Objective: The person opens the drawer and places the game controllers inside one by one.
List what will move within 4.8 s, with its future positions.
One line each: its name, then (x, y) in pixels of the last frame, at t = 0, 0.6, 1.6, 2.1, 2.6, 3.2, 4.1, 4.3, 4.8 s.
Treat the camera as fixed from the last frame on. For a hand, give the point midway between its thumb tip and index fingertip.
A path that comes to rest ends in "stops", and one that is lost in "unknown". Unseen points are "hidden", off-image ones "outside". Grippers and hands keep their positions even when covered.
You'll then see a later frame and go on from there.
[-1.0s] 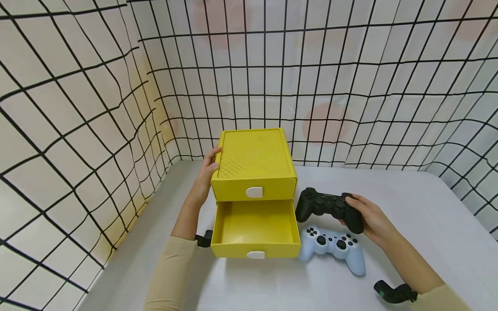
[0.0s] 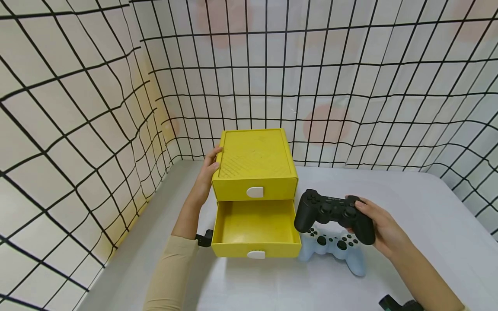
black game controller: (334, 212) (316, 217) (268, 213) (256, 213) (254, 218) (253, 224) stops
right hand: (354, 201) (337, 205) (289, 200) (276, 201) (273, 206) (269, 211) (266, 217) stops

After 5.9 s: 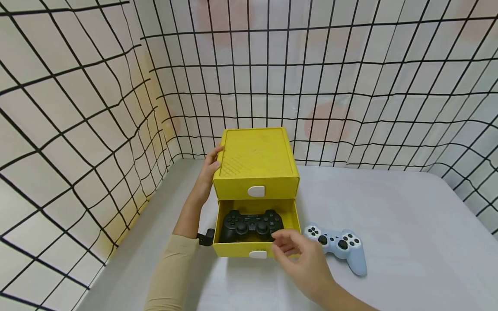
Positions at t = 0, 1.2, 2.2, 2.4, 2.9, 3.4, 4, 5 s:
black game controller: (252, 225) (252, 225) (253, 209) (253, 207) (253, 203) (253, 201) hidden hidden
yellow drawer with white handle: (258, 233) (258, 231) (258, 220) (258, 217) (257, 214) (256, 211) stops
right hand: (274, 243) (266, 254) (266, 235) (266, 230) (265, 223) (266, 217) (266, 212) (266, 218)

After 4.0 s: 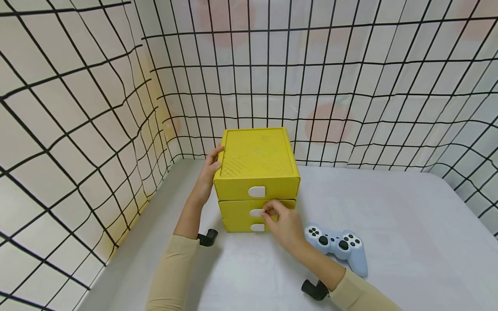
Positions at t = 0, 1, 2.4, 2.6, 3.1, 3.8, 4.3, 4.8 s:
yellow drawer with white handle: (257, 225) (257, 225) (257, 228) (257, 230) (257, 234) (257, 240) (257, 246) (257, 250)
right hand: (266, 213) (266, 220) (267, 232) (267, 234) (267, 243) (267, 255) (267, 266) (267, 274)

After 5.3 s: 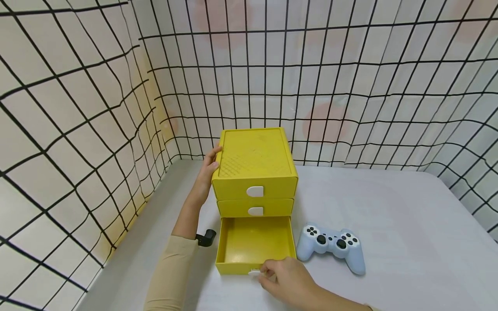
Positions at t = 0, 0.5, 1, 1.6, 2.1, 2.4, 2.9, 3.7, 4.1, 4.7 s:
light blue game controller: (331, 243) (331, 243) (331, 243) (331, 243) (331, 243) (332, 243) (330, 240) (329, 239) (332, 235) (333, 230)
right hand: (262, 278) (283, 265) (330, 240) (361, 228) (356, 234) (351, 234) (349, 231) (346, 226) (351, 222) (351, 216)

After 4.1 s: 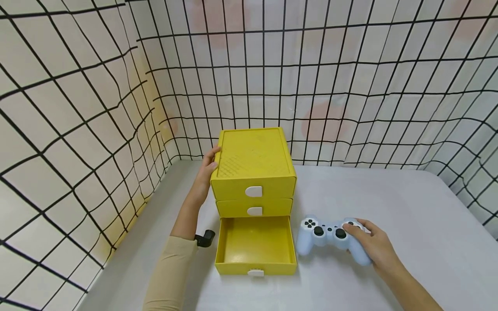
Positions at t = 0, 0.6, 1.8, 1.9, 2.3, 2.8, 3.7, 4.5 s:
light blue game controller: (331, 235) (332, 230) (291, 231) (288, 231) (280, 232) (268, 233) (255, 236) (252, 242)
right hand: (350, 221) (351, 215) (311, 217) (308, 217) (300, 218) (288, 218) (272, 223) (267, 230)

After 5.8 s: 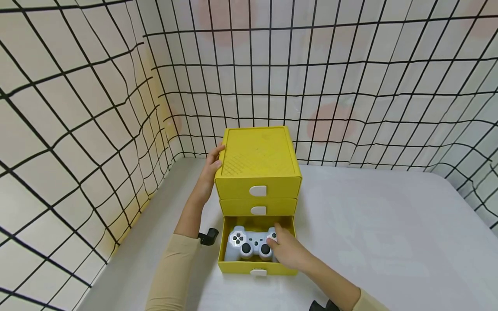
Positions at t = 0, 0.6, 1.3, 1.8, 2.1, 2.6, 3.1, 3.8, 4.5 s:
light blue game controller: (255, 243) (258, 242) (258, 242) (258, 242) (258, 242) (258, 242) (257, 242) (258, 231) (257, 224)
yellow drawer with white handle: (258, 251) (258, 251) (258, 251) (258, 251) (258, 251) (258, 251) (260, 250) (260, 243) (259, 236)
right hand: (276, 231) (277, 232) (278, 231) (273, 245) (270, 264) (270, 273) (268, 271) (270, 256) (269, 245)

